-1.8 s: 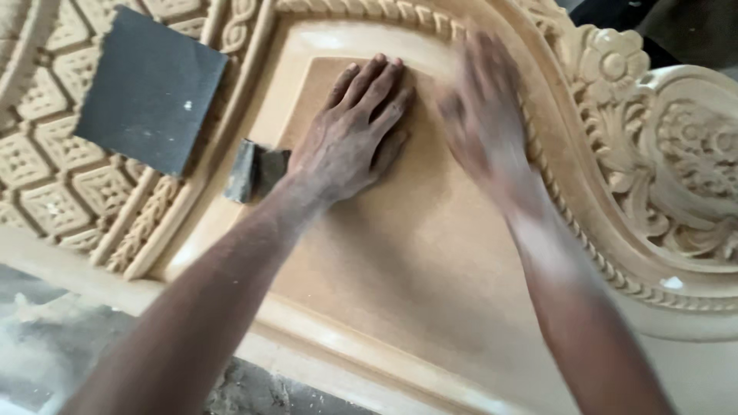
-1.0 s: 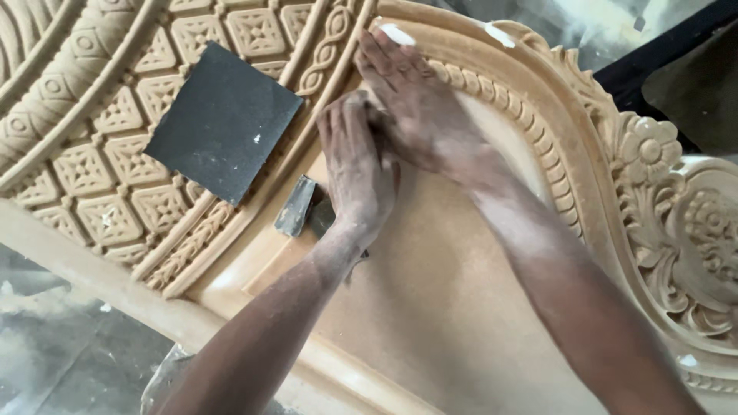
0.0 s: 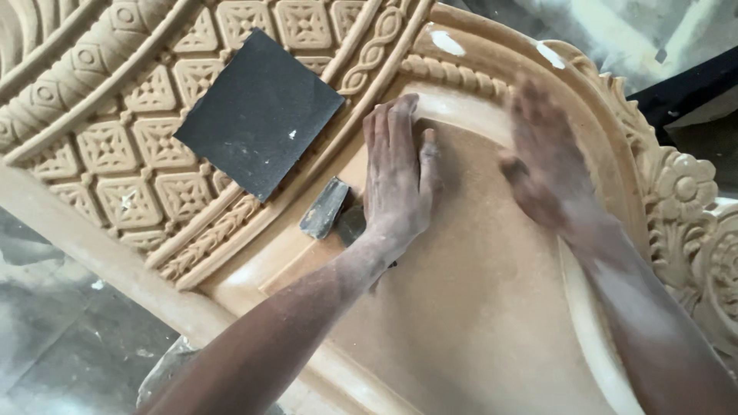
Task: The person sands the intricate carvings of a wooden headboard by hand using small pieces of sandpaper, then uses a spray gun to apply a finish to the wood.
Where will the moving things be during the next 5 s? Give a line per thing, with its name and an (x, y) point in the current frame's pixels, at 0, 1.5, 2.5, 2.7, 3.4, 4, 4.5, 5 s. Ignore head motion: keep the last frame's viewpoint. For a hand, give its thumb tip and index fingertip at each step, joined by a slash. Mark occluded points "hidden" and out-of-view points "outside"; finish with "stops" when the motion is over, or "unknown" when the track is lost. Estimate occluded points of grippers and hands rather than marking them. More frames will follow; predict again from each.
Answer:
small folded piece of grey sandpaper: hidden hidden (637, 284) (630, 282) (639, 266) (616, 159) (572, 119) (555, 86)
left hand: (427, 138)/(410, 99) (452, 145)/(433, 102) (468, 158)/(467, 108) (466, 156)/(466, 107) (444, 177)/(456, 127) (448, 170)/(462, 122) (420, 155)/(412, 123) (424, 154)/(421, 120)
right hand: (498, 153)/(516, 87) (559, 311)/(594, 271) (614, 260)/(635, 295) (613, 263)/(631, 290) (620, 244)/(635, 262) (590, 143)/(606, 146) (534, 114)/(543, 116) (527, 84)/(535, 90)

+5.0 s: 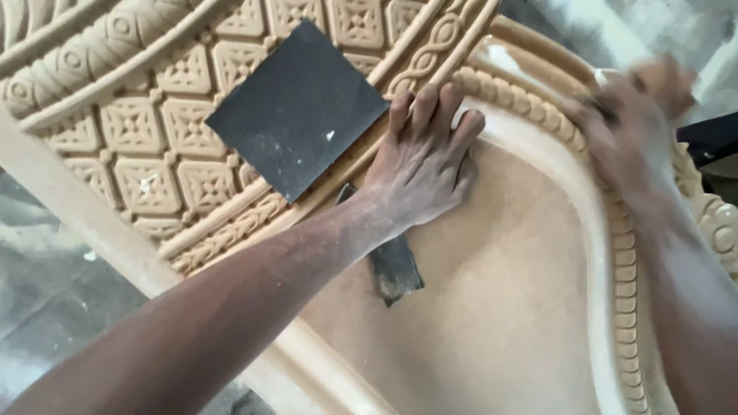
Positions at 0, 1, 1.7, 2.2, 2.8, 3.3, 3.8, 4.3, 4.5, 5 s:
small folded piece of grey sandpaper: (600, 110) hidden outside outside hidden hidden hidden hidden hidden hidden
left hand: (461, 159)/(464, 125) (577, 289)/(616, 256) unknown
right hand: (571, 103)/(577, 111) (635, 338)/(638, 327) outside outside outside outside outside outside outside outside

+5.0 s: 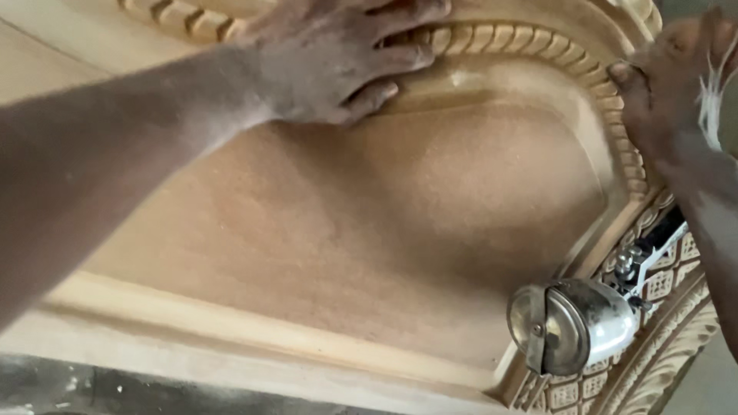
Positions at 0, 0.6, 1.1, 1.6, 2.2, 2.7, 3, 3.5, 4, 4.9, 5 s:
small folded piece of grey sandpaper: hidden (689, 207) (662, 156) (663, 174) (657, 178) (710, 163) (667, 147) (679, 151) (681, 128) (653, 219) (640, 215)
left hand: (401, 104)/(437, 52) (405, 100)/(439, 61) (402, 111)/(437, 71) (399, 99)/(429, 58) (414, 99)/(442, 61) (431, 102)/(461, 68) (429, 107)/(463, 73) (427, 103)/(460, 74) (434, 99)/(468, 69) (640, 216)/(667, 212) (630, 215)/(654, 212)
right hand: (638, 103)/(651, 114) (665, 182)/(673, 189) (696, 155)/(681, 149) (663, 174)/(662, 174) (642, 160)/(652, 161) (715, 165)/(728, 155) (676, 155)/(681, 152) (677, 140)/(684, 152) (689, 123)/(684, 137) (691, 242)/(691, 237) (716, 245)/(717, 237)

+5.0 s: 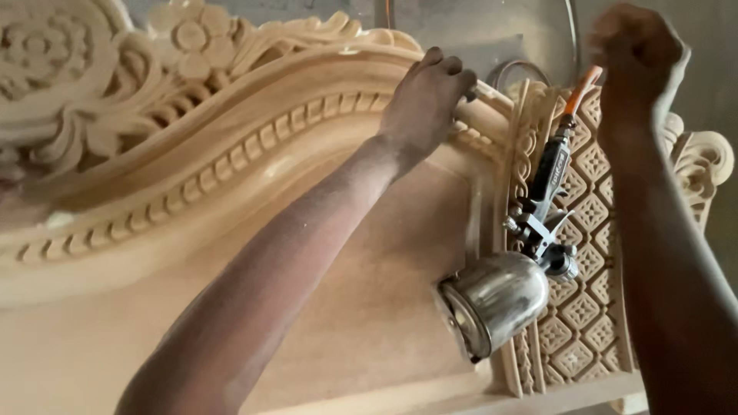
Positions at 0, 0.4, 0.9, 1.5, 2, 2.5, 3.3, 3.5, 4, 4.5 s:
small folded piece of grey sandpaper: (468, 93) (435, 74) (390, 48) (325, 11) hidden hidden hidden (209, 112) (209, 92) (200, 82)
left hand: (460, 101)/(476, 81) (495, 67)/(500, 72) (483, 62)/(478, 64) (331, 2)/(334, 5) (286, 60)/(295, 63) (345, 46)/(352, 49) (222, 102)/(227, 95) (194, 122)/(198, 98) (207, 112)/(198, 89) (210, 99)/(210, 72)
right hand: (586, 47)/(581, 40) (590, 24)/(615, 5) (578, 37)/(594, 28) (565, 36)/(565, 30) (552, 10)/(551, 5) outside outside outside outside outside

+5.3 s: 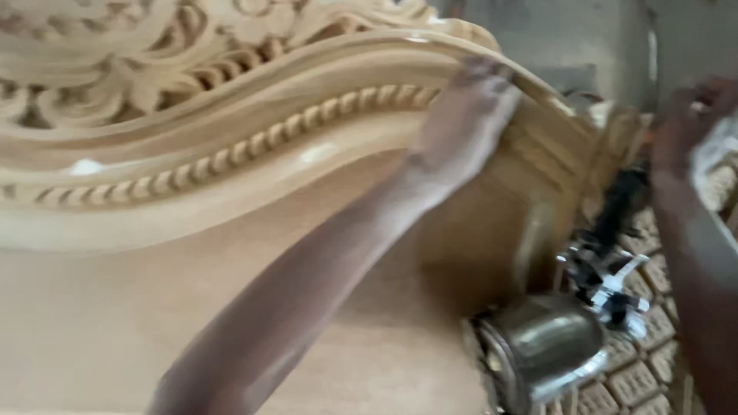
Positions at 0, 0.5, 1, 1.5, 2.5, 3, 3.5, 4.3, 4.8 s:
small folded piece of grey sandpaper: hidden hidden hidden hidden (214, 143) (189, 142) hidden hidden (337, 111)
left hand: (486, 102)/(499, 89) (552, 125)/(561, 109) (508, 144)/(514, 129) (332, 143)/(309, 98) (293, 188)/(282, 151) (276, 196)/(261, 144) (272, 206)/(258, 155) (330, 144)/(343, 107) (340, 118)/(334, 106)
right hand: (687, 96)/(698, 80) (733, 122)/outside (713, 107)/outside (662, 93)/(675, 80) (538, 51)/(558, 18) (545, 62)/(575, 25) (556, 76)/(603, 48) (566, 78)/(598, 57) (603, 104)/(628, 74)

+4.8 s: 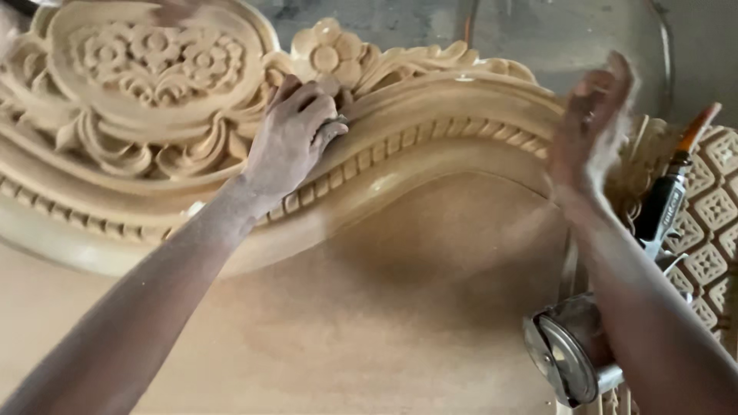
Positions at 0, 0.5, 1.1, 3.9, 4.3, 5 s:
small folded piece of grey sandpaper: (339, 120) (494, 87) (581, 101) (412, 81) (102, 191) (198, 201)
left hand: (343, 126)/(335, 116) (506, 68)/(498, 79) (590, 103)/(577, 100) (395, 80)/(395, 94) (141, 188)/(118, 184) (33, 235)/(30, 201)
right hand: (600, 84)/(620, 52) outside outside (518, 42)/(525, 18) (473, 76)/(487, 44) (187, 215)/(200, 200)

